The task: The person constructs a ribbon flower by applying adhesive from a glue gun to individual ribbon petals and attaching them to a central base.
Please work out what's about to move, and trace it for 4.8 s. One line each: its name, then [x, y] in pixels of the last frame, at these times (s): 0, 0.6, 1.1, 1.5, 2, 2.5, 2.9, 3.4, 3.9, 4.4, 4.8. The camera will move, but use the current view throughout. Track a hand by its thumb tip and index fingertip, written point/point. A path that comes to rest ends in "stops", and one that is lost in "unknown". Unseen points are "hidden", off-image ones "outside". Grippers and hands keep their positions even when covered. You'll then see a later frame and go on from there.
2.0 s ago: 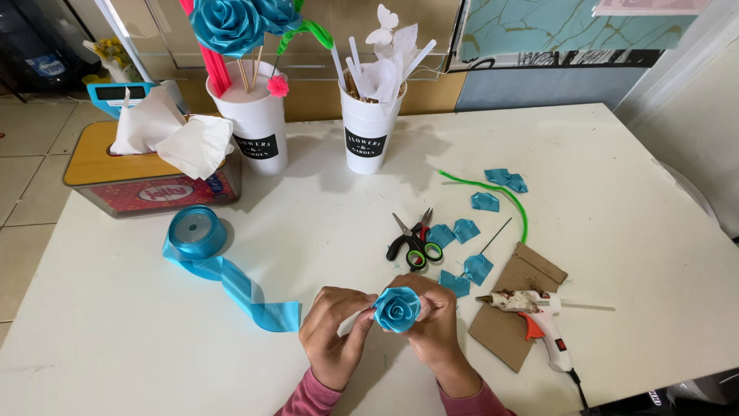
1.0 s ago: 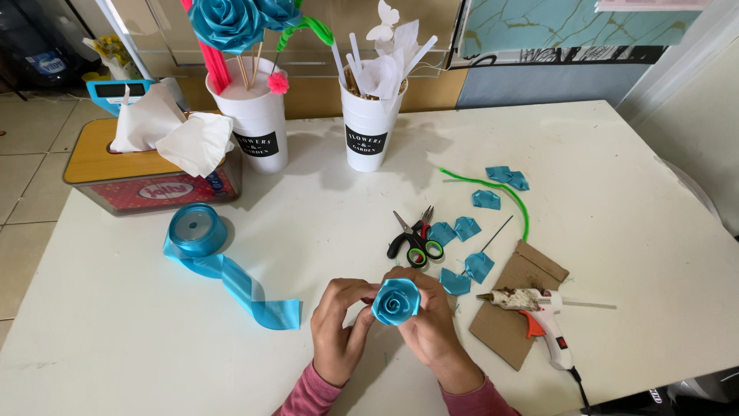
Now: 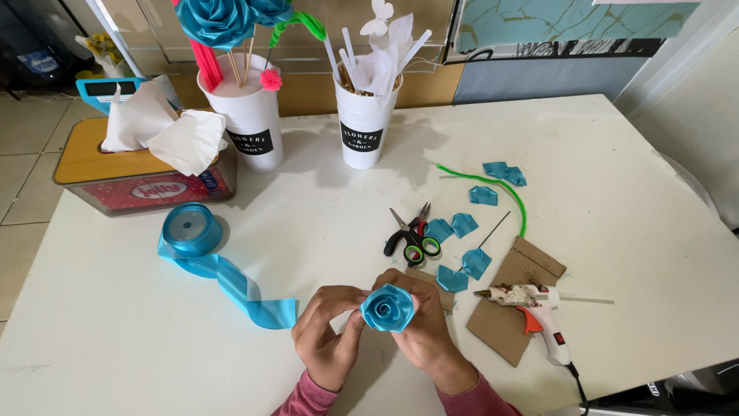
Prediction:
blue ribbon rose: [387, 309] [388, 302] [380, 289] [379, 290] [389, 295] [392, 302] [394, 303] [395, 293] [389, 291] [394, 290] [398, 298]
left hand: [364, 308]/[360, 305] [375, 308]/[369, 304] [371, 297]/[372, 285] [366, 298]/[364, 282] [371, 299]/[371, 293] [371, 304]/[370, 301] [378, 306]/[374, 300] [383, 300]/[379, 295] [376, 297]/[374, 298] [380, 299]/[376, 297] [382, 300]/[380, 297]
right hand: [370, 312]/[379, 310] [375, 310]/[382, 303] [372, 300]/[377, 294] [373, 298]/[384, 297] [372, 309]/[384, 299] [375, 313]/[387, 306] [376, 310]/[387, 307] [385, 303]/[390, 295] [381, 306]/[383, 291] [382, 310]/[382, 296] [381, 316]/[381, 294]

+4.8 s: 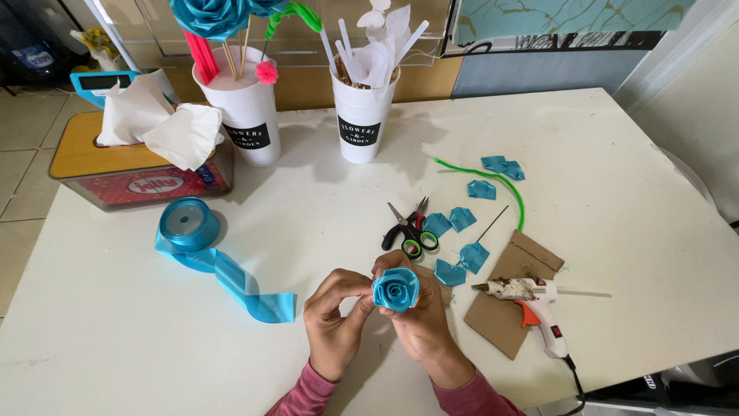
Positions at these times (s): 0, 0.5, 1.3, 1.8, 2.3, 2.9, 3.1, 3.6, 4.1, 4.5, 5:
blue ribbon rose: [396, 290] [390, 290] [391, 298] [385, 294] [386, 287] [382, 286] [382, 284] [387, 283] [395, 289] stops
right hand: [379, 308]/[379, 286] [371, 302]/[376, 299] [370, 307]/[372, 298] [369, 306]/[372, 292] [373, 299]/[375, 288] [365, 298]/[368, 286] [365, 297]/[368, 283] [371, 296]/[372, 291] [373, 298]/[372, 290] stops

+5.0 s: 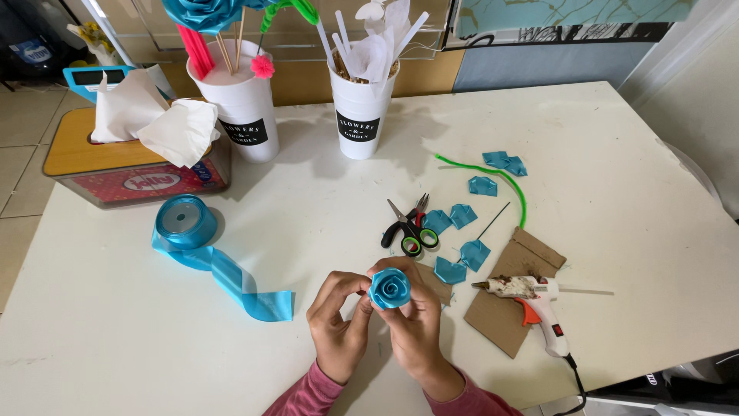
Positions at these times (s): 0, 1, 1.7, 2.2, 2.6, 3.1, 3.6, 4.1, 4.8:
right hand: [376, 296]/[369, 286] [378, 309]/[370, 290] [367, 303]/[362, 286] [376, 312]/[361, 293] [366, 301]/[364, 291] [371, 304]/[366, 298] [363, 297]/[363, 290] stops

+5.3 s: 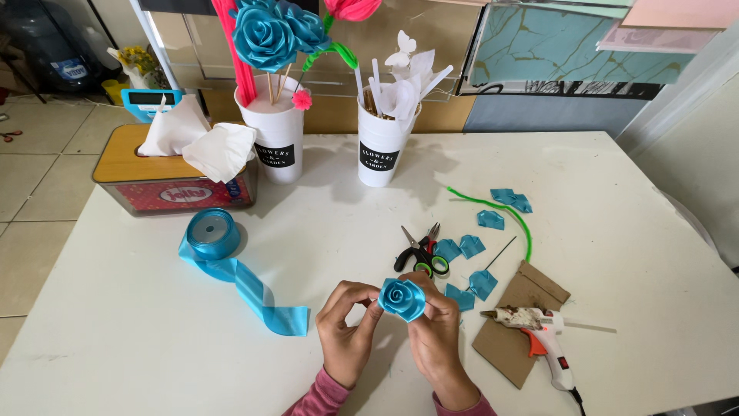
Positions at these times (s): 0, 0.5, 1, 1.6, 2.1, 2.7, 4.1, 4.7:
blue ribbon rose: [400, 298] [400, 299] [400, 297] [403, 303] [406, 306] [408, 302] [404, 304] [358, 301]
left hand: [384, 298]/[382, 295] [386, 298]/[384, 297] [388, 297]/[382, 296] [391, 303]/[387, 295] [391, 303]/[388, 298] [391, 305]/[391, 304] [392, 304]/[389, 304] [366, 310]/[362, 308]
right hand: [394, 299]/[395, 295] [393, 303]/[390, 306] [399, 311]/[386, 295] [400, 314]/[386, 304] [409, 322]/[388, 305] [405, 304]/[395, 301] [400, 305]/[395, 306] [414, 311]/[414, 305]

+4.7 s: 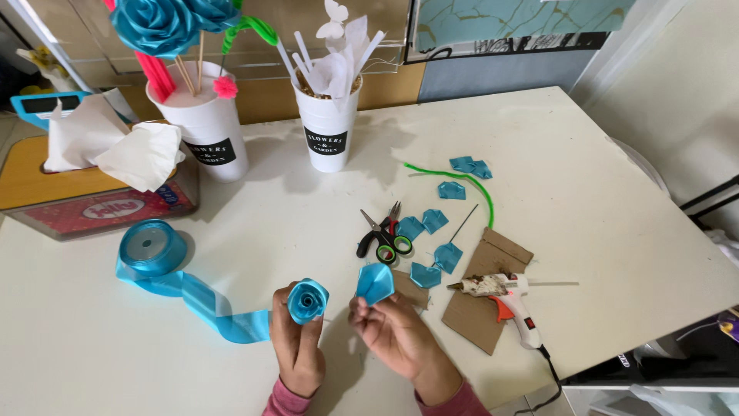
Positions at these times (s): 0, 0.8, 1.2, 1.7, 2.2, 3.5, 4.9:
blue ribbon rose: [307, 300] [305, 318] [297, 313] [297, 311] [283, 312] [304, 329] [317, 347]
folded blue ribbon petal: [374, 283] [359, 325] [346, 313] [345, 304] [329, 303] [349, 314] [365, 322]
white hot glue gun: [503, 291] [503, 291] [503, 291] [503, 291] [503, 291] [533, 287] [468, 331]
left hand: [316, 309]/[313, 308] [356, 325]/[347, 331] [341, 324]/[338, 321] [344, 309]/[325, 319] [339, 311]/[310, 324] [343, 319]/[320, 333] [352, 321]/[353, 323]
right hand: [371, 300]/[371, 294] [380, 330]/[386, 326] [549, 326]/[539, 354] [355, 325]/[354, 305] [386, 324]/[383, 322] [518, 312]/[545, 305] [453, 354]/[485, 375]

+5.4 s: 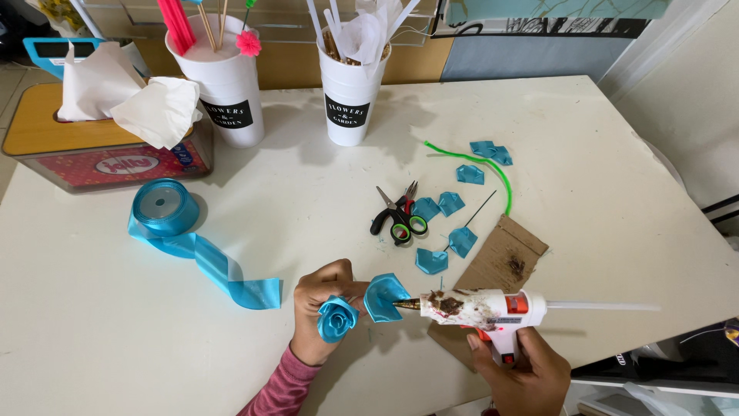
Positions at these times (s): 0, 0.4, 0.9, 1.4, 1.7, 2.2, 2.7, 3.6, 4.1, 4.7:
blue ribbon rose: [336, 319] [335, 319] [336, 317] [338, 319] [336, 317] [338, 319] [339, 319] [338, 310] [351, 313] [344, 319]
folded blue ribbon petal: [386, 298] [384, 298] [385, 299] [387, 297] [389, 292] [388, 295] [388, 295] [387, 293] [396, 304] [406, 311]
white hot glue gun: [491, 315] [493, 319] [496, 322] [490, 315] [499, 317] [500, 316] [500, 313] [507, 280] stops
left hand: [373, 295]/[374, 295] [372, 295]/[376, 293] [369, 292]/[369, 302] [375, 295]/[377, 297] [375, 293]/[376, 294] [376, 296]/[378, 294] [377, 298]/[372, 300] [376, 297]/[375, 298] [383, 309]/[385, 305] [391, 304]/[377, 298]
right hand: [470, 338]/[505, 364] [472, 344]/[503, 365] [473, 348]/[505, 364] [469, 338]/[493, 344] [477, 336]/[498, 332] [478, 334]/[500, 328] [479, 331]/[497, 336] [516, 293]/[544, 291] [388, 300]/[400, 312] [383, 316]/[388, 308]

